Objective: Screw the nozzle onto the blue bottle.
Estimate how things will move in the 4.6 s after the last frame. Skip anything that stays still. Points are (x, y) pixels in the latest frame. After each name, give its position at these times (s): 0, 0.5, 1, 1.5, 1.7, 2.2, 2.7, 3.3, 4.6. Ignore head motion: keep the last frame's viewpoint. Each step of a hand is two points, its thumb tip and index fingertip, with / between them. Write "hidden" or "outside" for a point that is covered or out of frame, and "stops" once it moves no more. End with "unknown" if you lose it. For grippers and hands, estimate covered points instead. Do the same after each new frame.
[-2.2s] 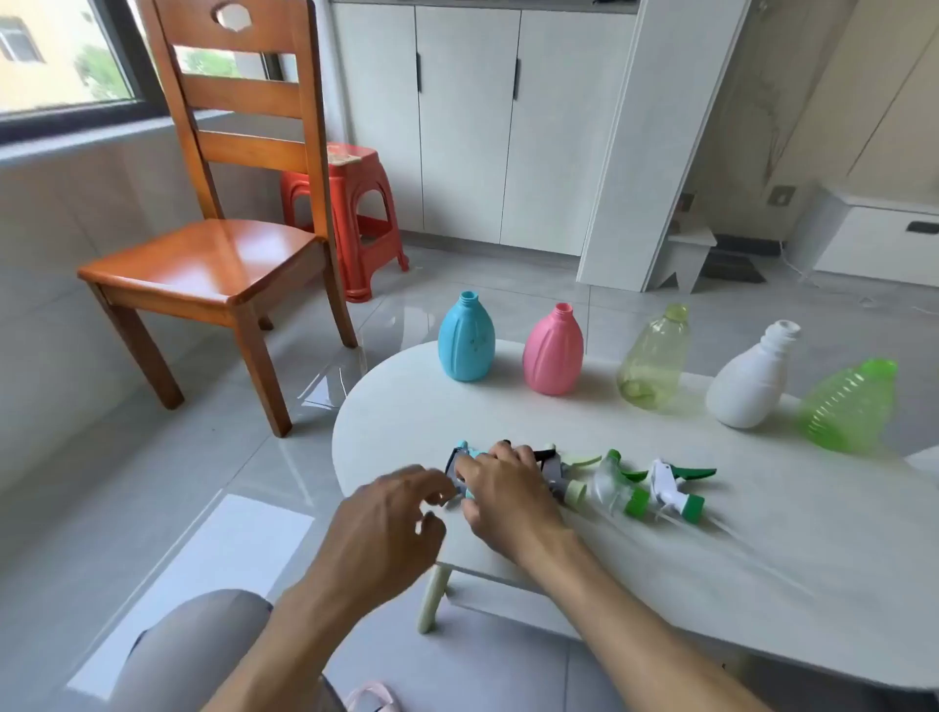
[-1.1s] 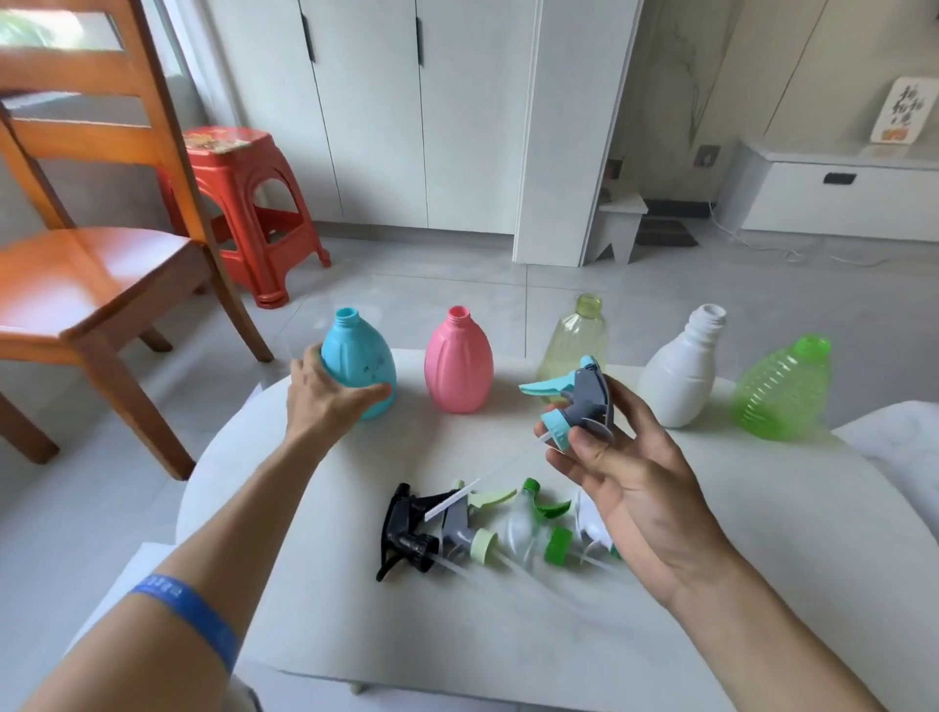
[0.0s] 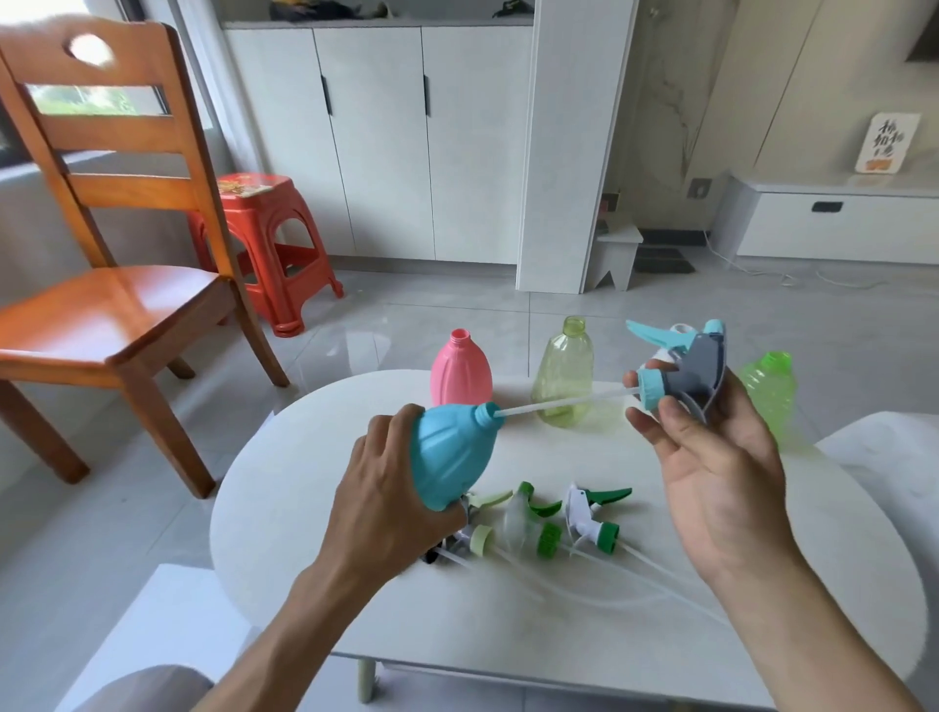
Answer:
blue bottle: (450, 454) (500, 473) (495, 473) (505, 470) (502, 467) (509, 475) (516, 479) (505, 479) (515, 474)
grey and blue spray nozzle: (693, 366) (600, 393) (585, 396) (592, 392) (592, 397) (591, 394) (590, 388) (602, 386) (599, 405)
left hand: (461, 512)/(428, 418) (505, 537)/(484, 423) (493, 531)/(475, 424) (503, 523)/(479, 420) (503, 520)/(481, 412) (525, 529)/(480, 407) (543, 540)/(492, 416) (503, 480)/(463, 409) (506, 519)/(513, 433)
right hand: (654, 405)/(665, 358) (580, 441)/(573, 390) (555, 439)/(569, 429) (562, 423)/(544, 409) (558, 428)/(546, 418) (556, 425)/(537, 412) (546, 405)/(538, 412) (561, 412)/(545, 397) (570, 410)/(552, 417)

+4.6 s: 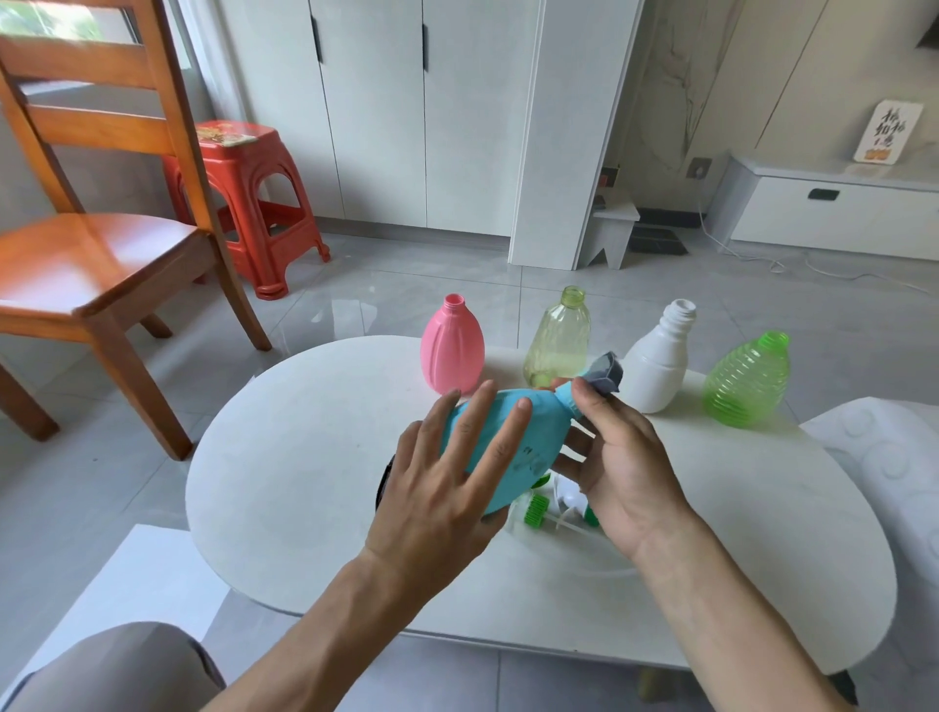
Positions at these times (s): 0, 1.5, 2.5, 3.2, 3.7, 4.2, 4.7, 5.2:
blue bottle: (509, 443) (492, 427) (499, 432) (491, 430) (494, 437) (491, 432) (502, 436) (495, 431)
grey and blue spray nozzle: (600, 376) (586, 360) (598, 361) (560, 343) (571, 337) (562, 330) (592, 340) (585, 330)
left hand: (496, 489)/(509, 401) (503, 474)/(461, 368) (520, 481)/(469, 373) (526, 484)/(465, 368) (523, 492)/(470, 373) (515, 487)/(460, 371) (506, 508)/(484, 369) (494, 495)/(454, 363)
right hand: (569, 380)/(550, 387) (548, 388)/(536, 370) (540, 380)/(533, 369) (528, 387)/(532, 359) (536, 385)/(524, 367) (553, 378)/(526, 364) (575, 378)/(549, 362) (569, 376)/(545, 365)

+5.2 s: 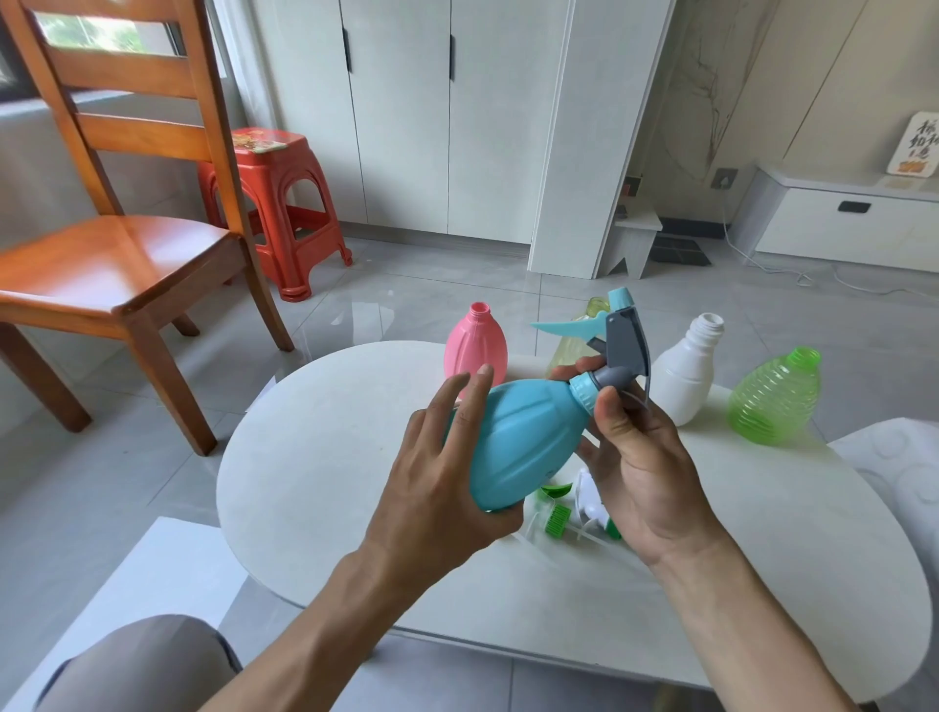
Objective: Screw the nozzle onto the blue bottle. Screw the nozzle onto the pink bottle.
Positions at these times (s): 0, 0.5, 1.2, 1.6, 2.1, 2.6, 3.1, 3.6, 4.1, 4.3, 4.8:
blue bottle: (522, 440) (536, 457) (469, 435) (380, 344) stops
grey and blue spray nozzle: (618, 344) (626, 346) (487, 358) (376, 264) stops
pink bottle: (475, 348) (475, 348) (475, 348) (475, 348) (475, 348) (475, 348) (475, 348) (489, 344) (472, 404) (473, 409) (482, 415)
black spray nozzle: hidden hidden hidden (421, 494) (421, 494) (413, 492) (620, 313) (669, 328) (689, 310) (644, 310) (546, 377)
left hand: (518, 504)/(483, 371) (544, 528)/(525, 397) (518, 457)/(472, 368) (411, 361)/(376, 313) (404, 352)/(373, 305) (305, 386)/(296, 365) (437, 382)/(418, 340) (515, 339)/(479, 322) (495, 396)/(486, 388) (503, 409)/(493, 401) (505, 458)/(491, 376)
right hand: (598, 388)/(575, 377) (605, 379)/(563, 369) (455, 401)/(449, 366) (488, 415)/(484, 404) (491, 436)/(487, 429) (427, 512)/(430, 499) (610, 354)/(599, 347) (649, 354)/(634, 346) (653, 335)/(644, 323) (598, 344)/(603, 330) (504, 405)/(509, 382)

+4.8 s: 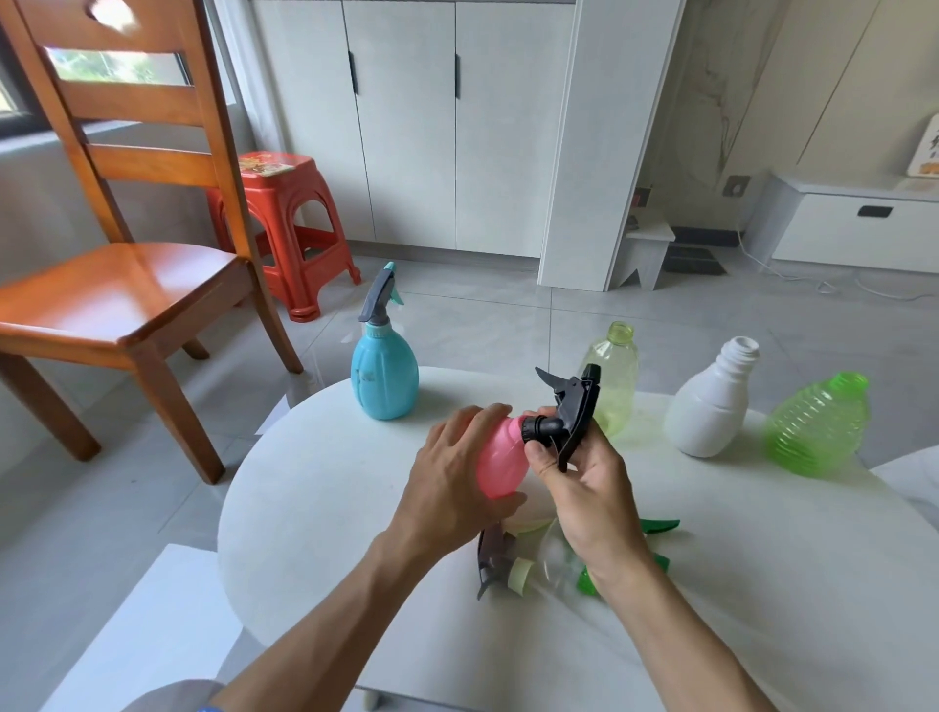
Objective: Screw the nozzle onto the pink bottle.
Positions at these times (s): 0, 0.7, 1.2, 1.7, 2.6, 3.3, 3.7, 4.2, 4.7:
pink bottle: (500, 458) (511, 414) (545, 429) (550, 425) (554, 430) (549, 433) (554, 442) (557, 449) (552, 471)
black spray nozzle: (569, 415) (610, 367) (608, 339) (608, 336) (630, 357) (603, 360) (603, 374) (592, 353) (584, 352)
left hand: (526, 501)/(509, 411) (517, 464)/(505, 368) (570, 486)/(531, 373) (579, 482)/(533, 371) (587, 490)/(544, 374) (587, 495)/(548, 377) (588, 503)/(555, 383) (589, 511)/(561, 390) (581, 521)/(571, 404)
right hand: (524, 445)/(529, 421) (566, 415)/(570, 378) (587, 390)/(575, 359) (596, 377)/(570, 358) (583, 391)/(568, 357) (593, 388)/(575, 365) (581, 398)/(573, 364) (589, 387)/(563, 371) (587, 395)/(553, 385)

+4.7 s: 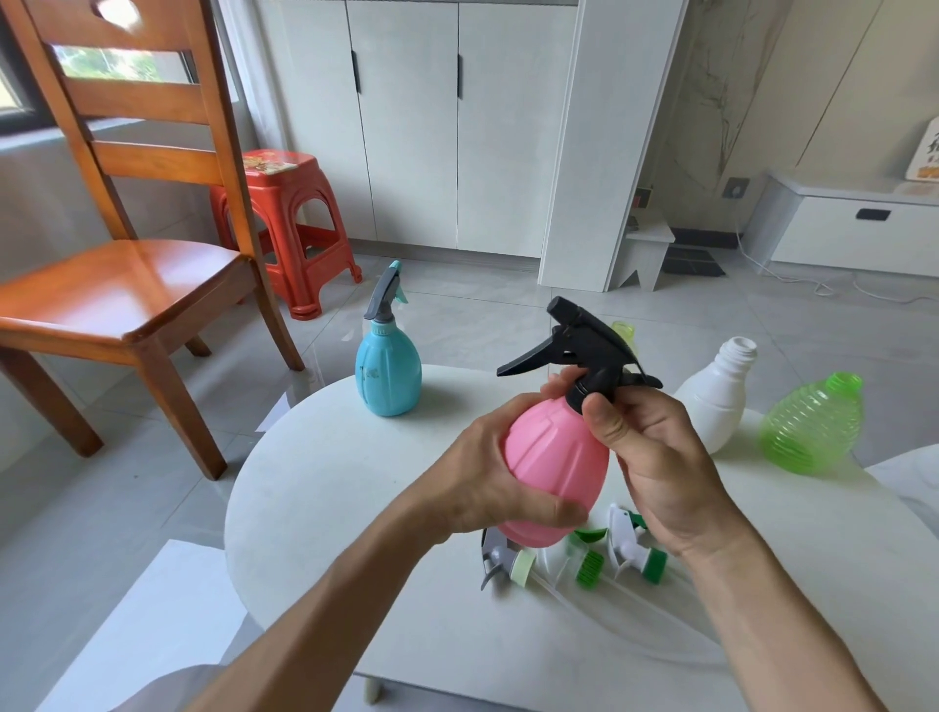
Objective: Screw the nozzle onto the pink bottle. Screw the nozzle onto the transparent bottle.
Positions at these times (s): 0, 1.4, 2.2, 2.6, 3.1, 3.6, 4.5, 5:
pink bottle: (555, 464) (541, 406) (485, 378) (496, 373) stops
black spray nozzle: (587, 348) (576, 303) (495, 305) stops
transparent yellowish bottle: (622, 333) (622, 333) (622, 333) (622, 333) (613, 377) (590, 451) (545, 416) (530, 417)
grey and pale green spray nozzle: (502, 558) (502, 558) (502, 558) (502, 558) (502, 558) (502, 558) (505, 537) (738, 355)
left hand: (583, 512)/(573, 400) (483, 392)/(469, 361) (453, 396)/(457, 358) (508, 409)/(515, 374) (568, 450)/(558, 375) (559, 491)/(552, 383) (530, 467)/(512, 366) (515, 470)/(497, 369)
right hand: (590, 390)/(556, 381) (538, 341)/(545, 320) (479, 351)/(507, 326) (601, 337)/(635, 288) (612, 343)/(653, 289) (625, 411)/(645, 386) (516, 545)/(509, 527) (739, 387)/(736, 369)

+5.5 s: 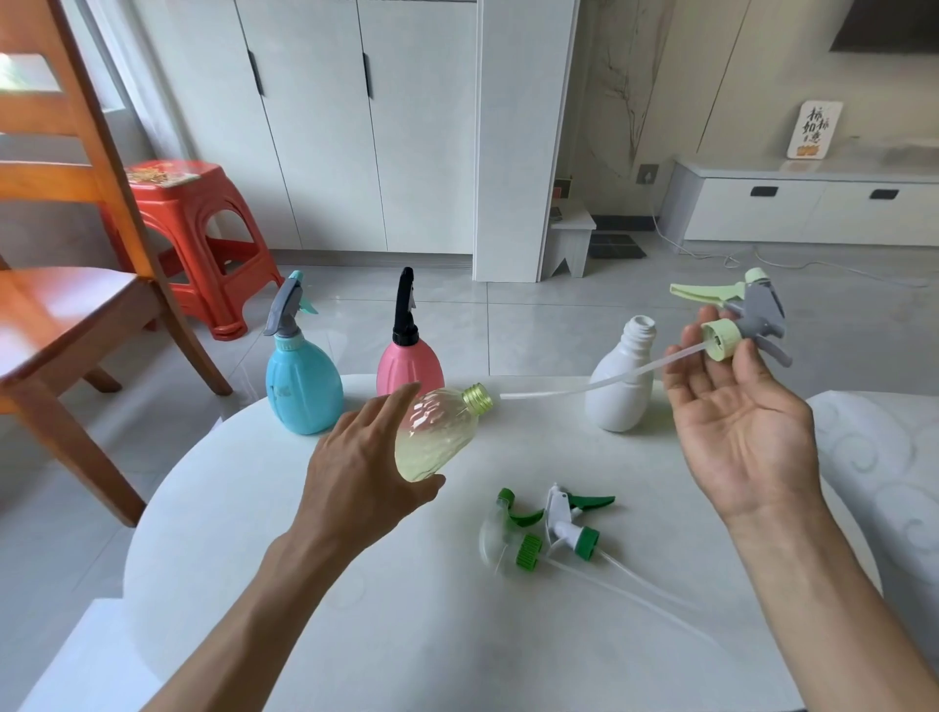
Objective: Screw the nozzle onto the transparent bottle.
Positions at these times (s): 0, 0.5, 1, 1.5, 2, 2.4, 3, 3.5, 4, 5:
transparent yellowish bottle: (436, 430) (463, 443) (470, 448) (478, 453) (482, 480) (476, 522) (482, 473) (474, 458) (474, 447) (479, 455)
grey and pale green spray nozzle: (750, 314) (651, 327) (546, 356) (539, 351) (544, 349) (533, 356) (547, 368) (540, 367) (536, 359) (555, 392)
left hand: (444, 486)/(417, 386) (467, 494)/(446, 387) (485, 506)/(464, 397) (502, 514)/(480, 407) (513, 526)/(489, 410) (499, 560)/(514, 497) (508, 525)/(481, 415) (490, 509)/(448, 392) (491, 502)/(447, 391) (484, 503)/(446, 390)
right hand: (731, 345)/(712, 310) (624, 372)/(618, 339) (532, 405)/(517, 370) (536, 397)/(511, 363) (539, 395)/(514, 365) (535, 398)/(505, 374) (522, 408)/(523, 389) (501, 411)/(509, 396) (528, 387)/(507, 382) (493, 399)/(519, 408)

